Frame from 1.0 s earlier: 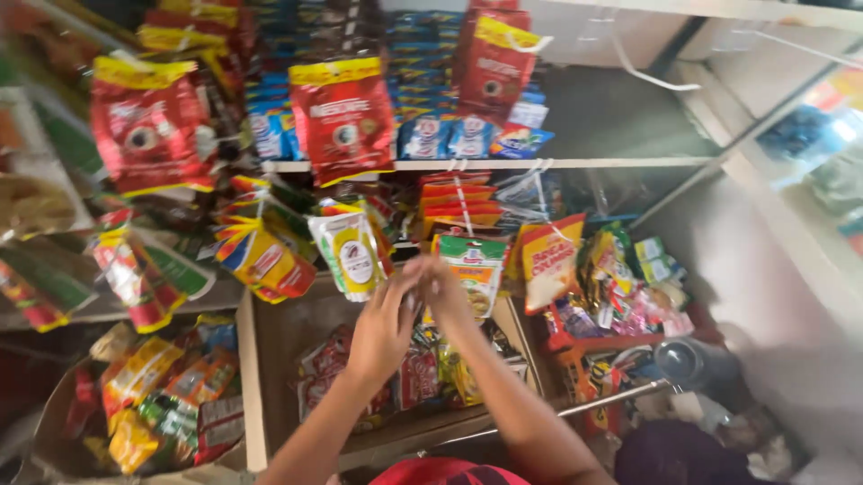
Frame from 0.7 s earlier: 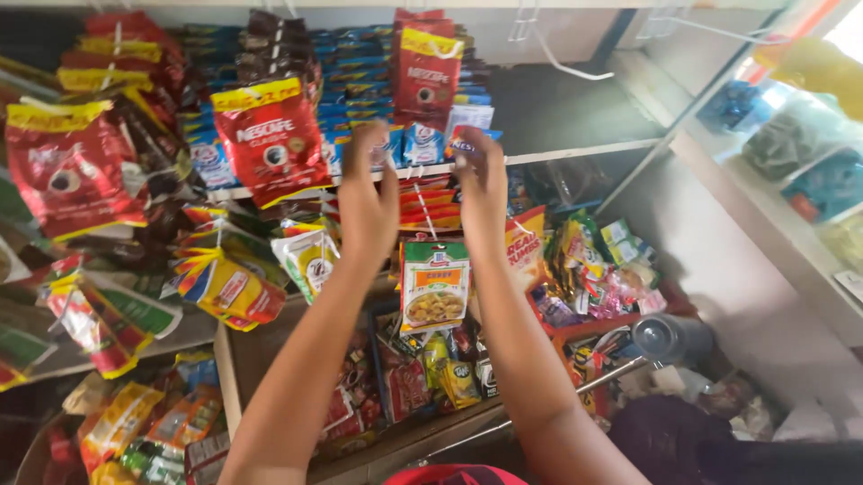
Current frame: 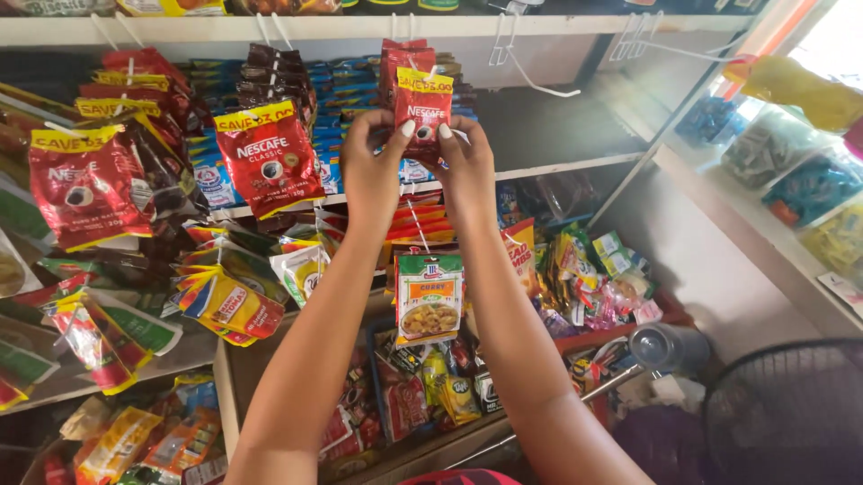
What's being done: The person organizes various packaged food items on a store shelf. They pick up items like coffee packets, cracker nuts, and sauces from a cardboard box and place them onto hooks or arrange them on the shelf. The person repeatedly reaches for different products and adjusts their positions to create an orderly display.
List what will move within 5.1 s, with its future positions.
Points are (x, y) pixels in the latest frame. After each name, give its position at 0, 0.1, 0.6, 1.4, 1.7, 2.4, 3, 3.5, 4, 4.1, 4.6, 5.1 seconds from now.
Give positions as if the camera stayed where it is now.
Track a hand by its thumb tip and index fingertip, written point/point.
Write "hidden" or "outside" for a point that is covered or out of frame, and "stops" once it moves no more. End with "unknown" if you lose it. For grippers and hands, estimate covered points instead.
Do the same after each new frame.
small red Nescafe packet with yellow top: (423, 109) (424, 110) (447, 114) (330, 425) hidden hidden hidden hidden hidden hidden hidden hidden
red Great Taste Premium coffee packet: hidden hidden hidden (423, 108) (423, 108) (436, 80) (442, 99) (446, 120) (330, 398) (328, 403) hidden hidden
left hand: (410, 127)/(397, 122) (408, 128)/(397, 125) (420, 145)/(389, 120) (317, 429)/(285, 399) (366, 324)/(369, 303) (417, 97)/(401, 78) (428, 113)/(416, 115) (420, 153)/(404, 151) (340, 423)/(314, 409) (330, 427)/(304, 410) (366, 287)/(367, 271) (394, 97)/(382, 81)
right hand: (446, 129)/(443, 124) (448, 130)/(447, 128) (476, 132)/(479, 117) (359, 416)/(366, 389) (389, 311)/(381, 301) (460, 107)/(461, 94) (466, 116)/(468, 112) (469, 143)/(472, 139) (347, 395)/(356, 382) (344, 402)/(351, 382) (391, 267)/(384, 249) (452, 106)/(457, 81)

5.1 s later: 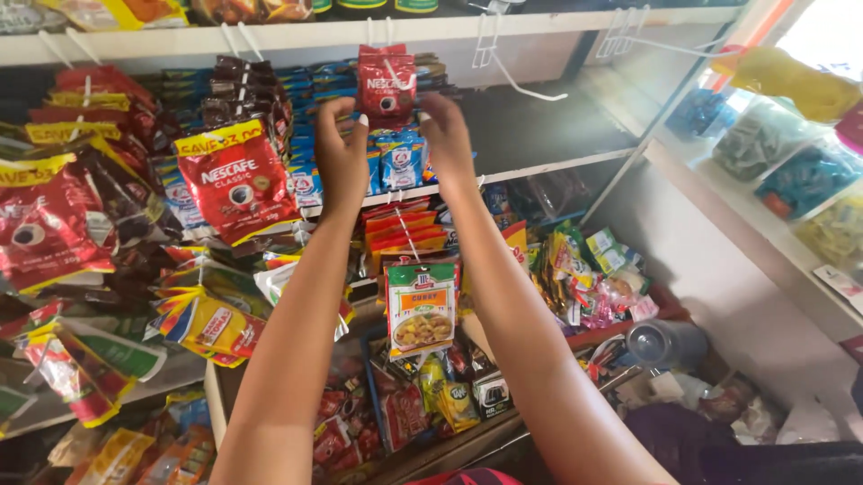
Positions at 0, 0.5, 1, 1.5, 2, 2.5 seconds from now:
small plain red Nescafe Classic packet: (388, 89) (377, 102) (395, 113) (342, 301) (312, 443) hidden
left hand: (363, 119)/(350, 104) (368, 124)/(356, 124) (384, 141)/(370, 138) (350, 326)/(331, 328) (310, 454)/(274, 436) (354, 222)/(353, 201)
right hand: (425, 121)/(427, 95) (403, 116)/(405, 116) (426, 125)/(436, 125) (387, 291)/(394, 268) (341, 425)/(351, 388) (414, 176)/(420, 147)

